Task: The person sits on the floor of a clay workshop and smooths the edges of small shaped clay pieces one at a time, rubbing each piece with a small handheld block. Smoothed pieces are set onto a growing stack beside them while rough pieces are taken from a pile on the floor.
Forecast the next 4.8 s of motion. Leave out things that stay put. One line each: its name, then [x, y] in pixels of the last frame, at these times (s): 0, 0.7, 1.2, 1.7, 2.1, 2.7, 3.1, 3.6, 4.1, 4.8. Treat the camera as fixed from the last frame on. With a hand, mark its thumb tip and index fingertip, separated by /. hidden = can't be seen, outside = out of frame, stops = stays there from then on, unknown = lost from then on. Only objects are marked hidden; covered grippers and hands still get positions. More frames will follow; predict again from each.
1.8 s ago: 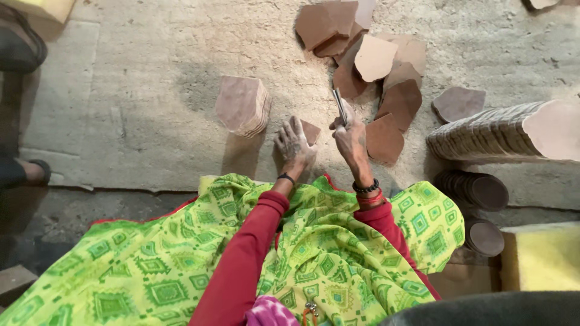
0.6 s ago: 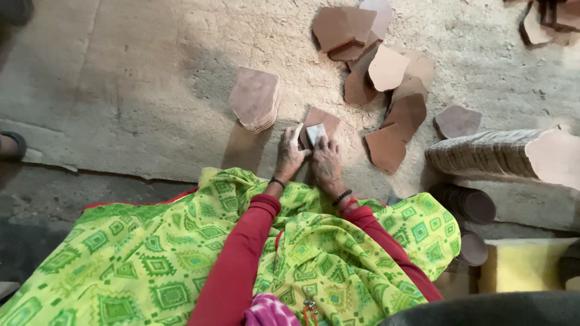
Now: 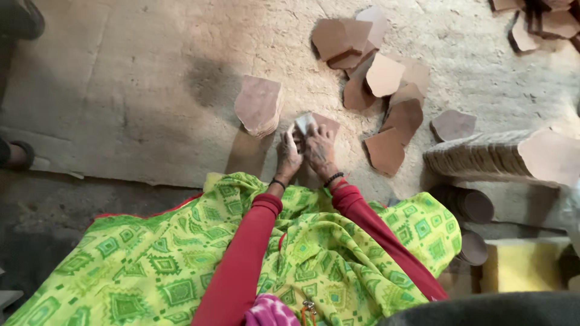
brown shield-shaped clay tile: [320, 131] [318, 132] [318, 131] [319, 129] [315, 134] [313, 134] [310, 137] [308, 139] [313, 137] [311, 158]
small silver rectangular smoothing block: [306, 126] [302, 141] [304, 137] [308, 135] [327, 121] [328, 124] [318, 124] [311, 123] [336, 132] [347, 134]
left hand: [307, 149]/[295, 125] [301, 150]/[290, 121] [293, 145]/[290, 124] [291, 146]/[292, 126] [292, 138]/[295, 123] [291, 144]/[295, 128] [295, 150]/[297, 130] [297, 142]/[292, 127] [296, 141]/[292, 121] [313, 154]/[301, 127]
right hand: [308, 145]/[310, 134] [310, 155]/[309, 138] [311, 156]/[311, 141] [315, 155]/[315, 140] [329, 137]/[329, 123] [328, 149]/[331, 129] [320, 145]/[323, 126] [314, 141]/[316, 122] [334, 143]/[339, 126] [341, 134]/[349, 127]

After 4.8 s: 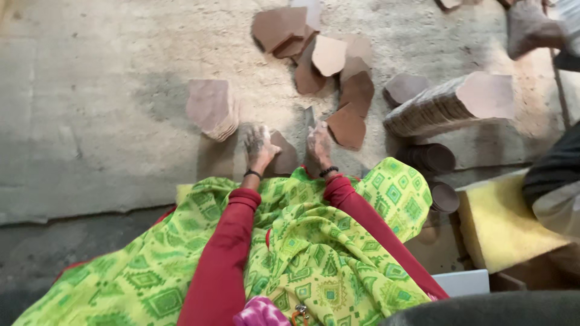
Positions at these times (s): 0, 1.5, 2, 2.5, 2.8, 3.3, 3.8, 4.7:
brown shield-shaped clay tile: [281, 152] [283, 137] stops
small silver rectangular smoothing block: [309, 120] [287, 124] [286, 132] [283, 138] [288, 117] [290, 114] [294, 112] [296, 119]
left hand: [282, 147]/[265, 123] [280, 141]/[275, 141] [276, 145]/[273, 140] [276, 144]/[272, 139] [276, 144]/[273, 140] [278, 144]/[276, 141] [271, 139]/[271, 140] [271, 138]/[271, 140]
right hand: [303, 121]/[310, 113] [290, 139]/[289, 123] [290, 147]/[290, 126] [288, 153]/[288, 141] [290, 131]/[289, 119] [292, 130]/[292, 116] [301, 123]/[297, 108] [299, 135]/[300, 123]

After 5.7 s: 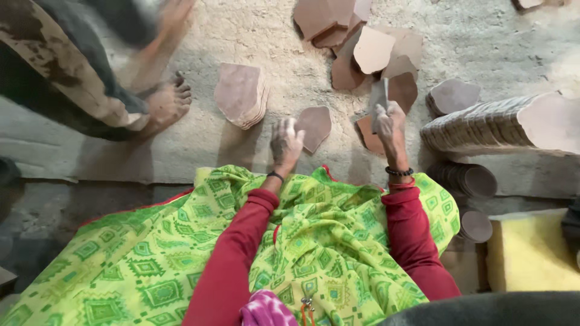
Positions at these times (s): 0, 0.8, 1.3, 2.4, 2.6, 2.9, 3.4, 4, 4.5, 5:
brown shield-shaped clay tile: [312, 128] [300, 126] [302, 124] [326, 121] [321, 114] [309, 117] [264, 72] [231, 81] stops
small silver rectangular smoothing block: [382, 96] [348, 97] [317, 119] [344, 91] [340, 87] [315, 105] [326, 102] [318, 103] stops
left hand: [304, 131]/[295, 121] [314, 163]/[324, 151] [308, 127]/[277, 108] [325, 141]/[306, 101] [324, 139]/[296, 90] [313, 139]/[293, 89] [272, 100]/[232, 51] [240, 90]/[197, 50] [241, 93]/[199, 58] [242, 93]/[201, 59]
right hand: [376, 103]/[375, 109] [347, 103]/[348, 104] [316, 119]/[322, 115] [343, 105]/[338, 91] [340, 100]/[335, 79] [335, 110]/[317, 96] [334, 115]/[328, 104] [327, 114]/[322, 107] stops

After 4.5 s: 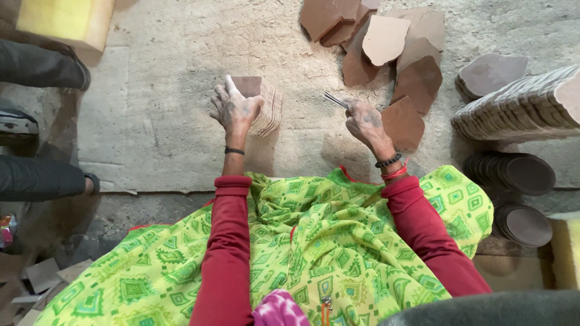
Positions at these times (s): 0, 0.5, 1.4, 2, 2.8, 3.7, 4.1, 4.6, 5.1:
small silver rectangular smoothing block: [337, 101] [337, 102] [338, 105] [335, 111] [337, 130] stops
left hand: [264, 101]/[224, 75] [265, 101]/[226, 75] [267, 97]/[227, 74] [220, 102]/[241, 103] [223, 103]/[242, 97] [258, 119]/[253, 108] [255, 117]/[252, 105] [259, 117]/[250, 105] [260, 126]/[255, 111]
right hand: [352, 112]/[344, 102] [353, 113]/[346, 102] [350, 114]/[345, 104] [348, 118]/[343, 109] [305, 138]/[304, 125] [281, 149]/[283, 118] [282, 150]/[282, 124] [290, 149]/[288, 122] [292, 148]/[290, 118]

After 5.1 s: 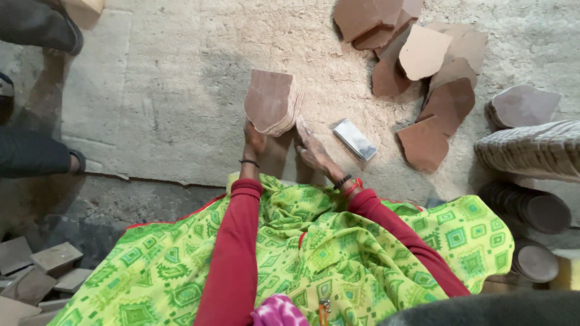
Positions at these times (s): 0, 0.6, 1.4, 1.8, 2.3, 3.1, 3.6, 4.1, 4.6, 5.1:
left hand: [267, 120]/[263, 104] [249, 102]/[262, 91] [264, 113]/[263, 100] [265, 108]/[262, 95] [270, 110]/[267, 97] [251, 109]/[258, 96] [247, 99]/[275, 91] unknown
right hand: [298, 147]/[299, 116] [299, 142]/[302, 113] [301, 148]/[298, 117] [299, 147]/[302, 117] [301, 143]/[300, 114] [303, 138]/[308, 108] [314, 103]/[313, 90] [313, 89]/[304, 82] [318, 86]/[302, 82] [330, 41]/[321, 28]

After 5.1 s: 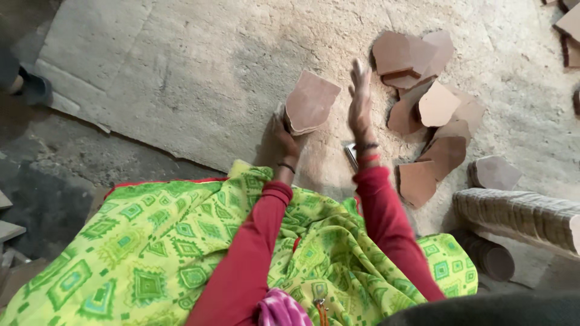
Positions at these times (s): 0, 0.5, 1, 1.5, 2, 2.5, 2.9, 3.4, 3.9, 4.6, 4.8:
right hand: [365, 72]/[354, 58] [309, 96]/[304, 95] [317, 83]/[308, 82] [312, 89]/[300, 82] [315, 79]/[305, 82] [319, 90]/[308, 80] [314, 90]/[304, 79] [309, 90]/[299, 74] [314, 101]/[302, 80] [313, 105]/[301, 94] [314, 105]/[304, 96]

